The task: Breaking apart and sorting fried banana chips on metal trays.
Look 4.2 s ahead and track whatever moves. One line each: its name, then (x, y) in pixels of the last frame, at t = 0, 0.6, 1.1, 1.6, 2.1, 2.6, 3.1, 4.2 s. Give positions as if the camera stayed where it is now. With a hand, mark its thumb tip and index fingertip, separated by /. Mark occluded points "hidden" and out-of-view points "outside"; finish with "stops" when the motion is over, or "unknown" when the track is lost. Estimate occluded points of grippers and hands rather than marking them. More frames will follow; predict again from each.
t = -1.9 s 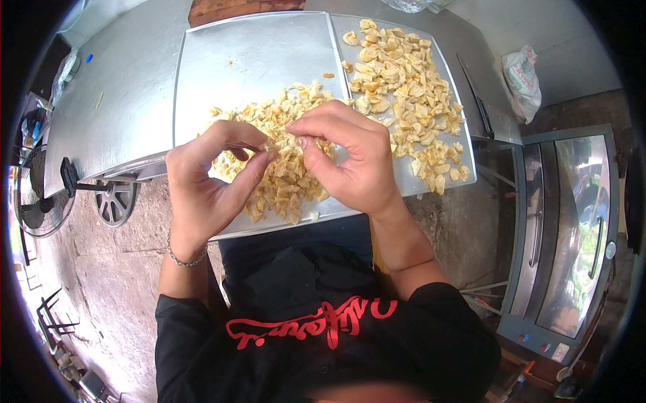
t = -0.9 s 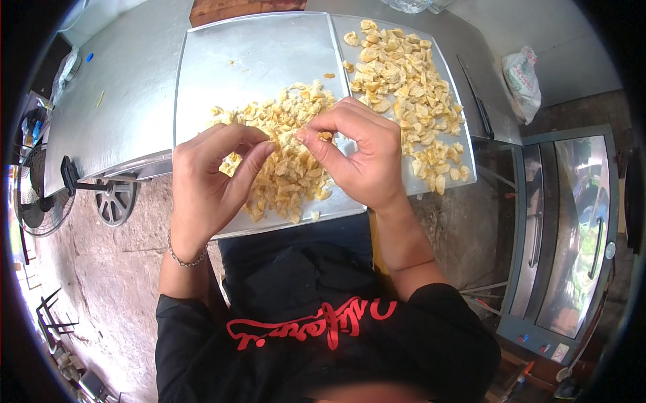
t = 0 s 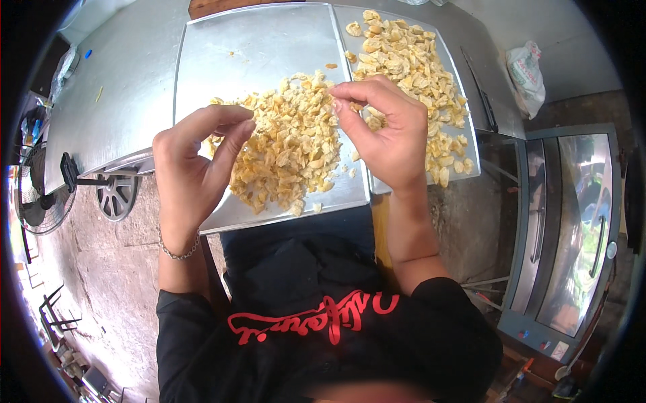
long yellow banana chip: (383, 95) (383, 95) (383, 95) (383, 95) (383, 95) (383, 96) (372, 93) (283, 118)
left hand: (248, 124)/(244, 120) (253, 175)/(263, 156) (253, 161)/(261, 138) (260, 154)/(258, 128) (258, 158)/(256, 131) (259, 160)/(254, 134) (271, 156)/(266, 126) (272, 132)/(269, 120)
right hand: (337, 107)/(333, 93) (312, 156)/(293, 142) (326, 131)/(313, 108) (440, 105)/(445, 94) (402, 102)/(399, 86) (392, 104)/(385, 86) (374, 104)/(371, 90) (303, 146)/(307, 127)

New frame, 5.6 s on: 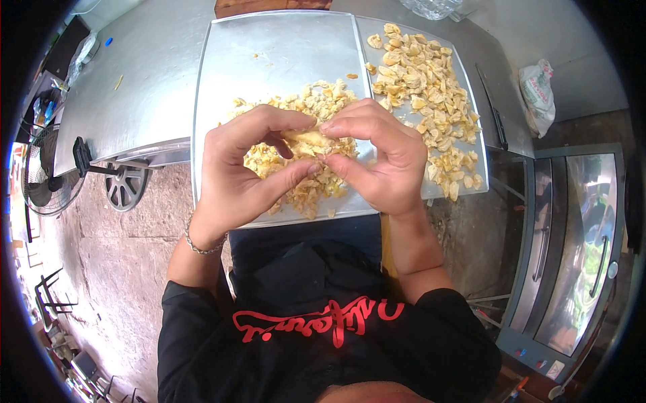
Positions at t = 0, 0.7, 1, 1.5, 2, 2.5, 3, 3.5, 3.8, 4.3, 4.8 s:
long yellow banana chip: (307, 142) (300, 134) (299, 131) (306, 140) (319, 159) (310, 144) (319, 150) (298, 134) (312, 140) (317, 147) (325, 166)
left hand: (305, 159)/(310, 129) (305, 150)/(291, 132) (304, 148)/(288, 131) (307, 152)/(300, 130) (316, 172)/(314, 150) (303, 156)/(304, 136) (310, 159)/(308, 140) (296, 143)/(292, 128) (302, 149)/(296, 134) (305, 156)/(307, 141) (304, 171)/(304, 163)
right hand: (327, 151)/(324, 128) (345, 135)/(351, 120) (336, 139)/(339, 119) (327, 160)/(320, 131) (336, 161)/(334, 149) (354, 145)/(347, 124) (332, 160)/(330, 140) (333, 146)/(334, 123) (336, 148)/(335, 129) (330, 159)/(325, 137) (345, 169)/(344, 155)

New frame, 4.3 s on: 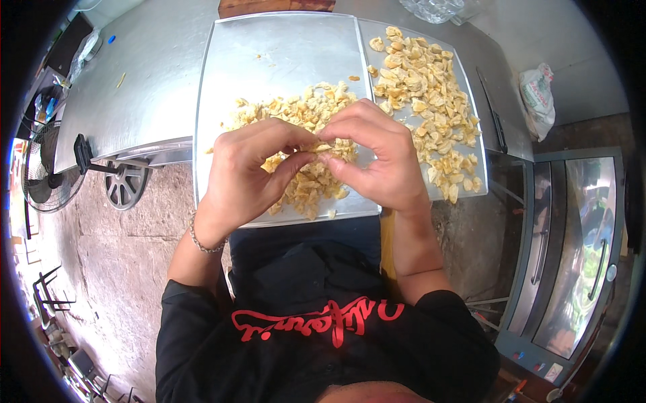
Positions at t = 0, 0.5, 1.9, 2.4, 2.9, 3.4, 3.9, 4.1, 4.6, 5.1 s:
long yellow banana chip: (318, 148) (325, 167) (323, 159) (321, 163) hidden hidden hidden hidden hidden hidden
left hand: (306, 157)/(309, 143) (305, 172)/(305, 164) (301, 168)/(299, 157) (297, 160)/(295, 151) (298, 145)/(289, 134) (289, 139)/(291, 125) (287, 136)/(292, 124) (286, 134)/(294, 120) (291, 136)/(296, 111) (265, 138)/(279, 125)
right hand: (331, 161)/(326, 139) (345, 170)/(345, 156) (339, 167)/(324, 135) (339, 173)/(331, 154) (335, 142)/(324, 120) (340, 137)/(333, 127) (341, 140)/(328, 122) (338, 141)/(336, 125) (340, 134)/(347, 122) (344, 134)/(350, 120)

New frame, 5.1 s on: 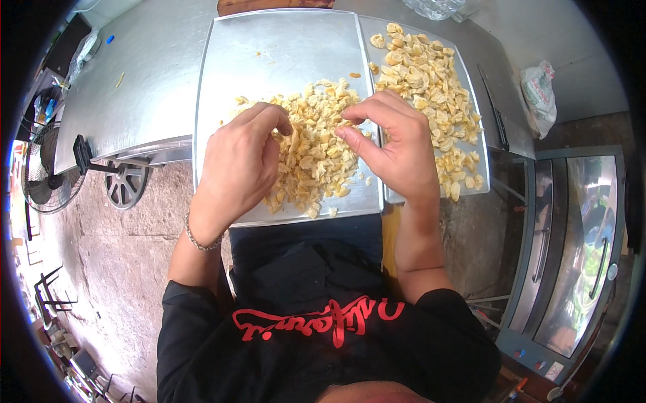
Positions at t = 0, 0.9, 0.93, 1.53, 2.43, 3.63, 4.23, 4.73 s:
pale banana chip clump: (421, 102) (421, 102) (421, 102) (420, 113) (321, 146) (308, 141) (318, 144) (322, 143)
left hand: (265, 137)/(279, 123) (304, 135)/(286, 106) (304, 136)/(287, 106) (302, 143)/(291, 117) (311, 155)/(309, 136) (315, 156)/(315, 120) (317, 158)/(304, 138) (312, 156)/(307, 134)
right hand: (345, 132)/(351, 118) (446, 108)/(455, 92) (448, 110)/(457, 95) (420, 116)/(423, 103) (332, 156)/(328, 134) (320, 152)/(320, 131) (326, 155)/(322, 128) (331, 153)/(326, 132)

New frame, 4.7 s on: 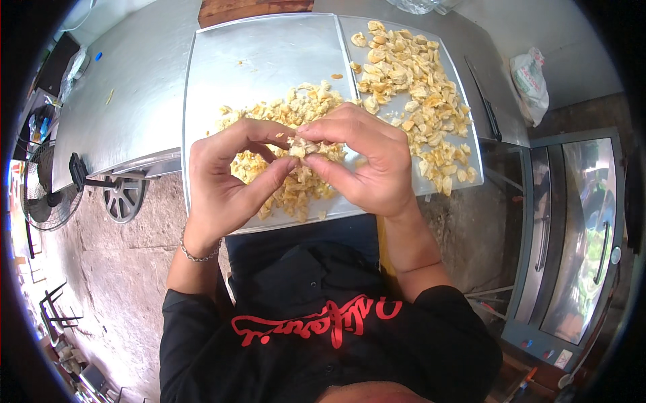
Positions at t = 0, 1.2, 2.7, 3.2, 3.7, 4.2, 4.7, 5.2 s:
pale banana chip clump: (301, 147) (294, 144) (296, 147) (296, 165) (271, 134) hidden hidden hidden
left hand: (294, 161)/(288, 140) (271, 155)/(267, 141) (283, 156)/(287, 133) (284, 169)/(283, 161) (255, 137)/(264, 124) (260, 136)/(261, 127) (247, 135)/(258, 121) (257, 139)/(251, 138)
right hand: (314, 157)/(305, 136) (314, 159)/(314, 134) (304, 155)/(305, 140) (302, 174)/(306, 151) (337, 128)/(328, 120) (336, 122)/(331, 108) (365, 111)/(355, 99) (346, 125)/(345, 117)

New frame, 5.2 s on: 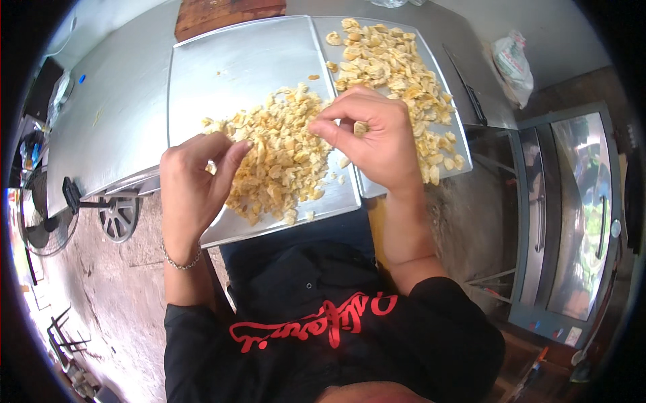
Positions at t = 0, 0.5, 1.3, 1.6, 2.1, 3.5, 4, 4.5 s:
golden banana chip clump: hidden (400, 112) (400, 112) (396, 114) (290, 137) (280, 141) (277, 130) (295, 141)
left hand: (237, 148)/(232, 147) (235, 142)/(233, 135) (237, 138)/(237, 123) (246, 150)/(239, 127) (282, 165)/(267, 132) (269, 163)/(269, 151) (263, 156)/(263, 143) (259, 164)/(260, 154)
right hand: (323, 124)/(321, 117) (397, 94)/(397, 81) (402, 105)/(399, 88) (408, 111)/(400, 99) (308, 145)/(296, 123) (291, 160)/(287, 131) (296, 157)/(293, 121) (302, 156)/(300, 130)

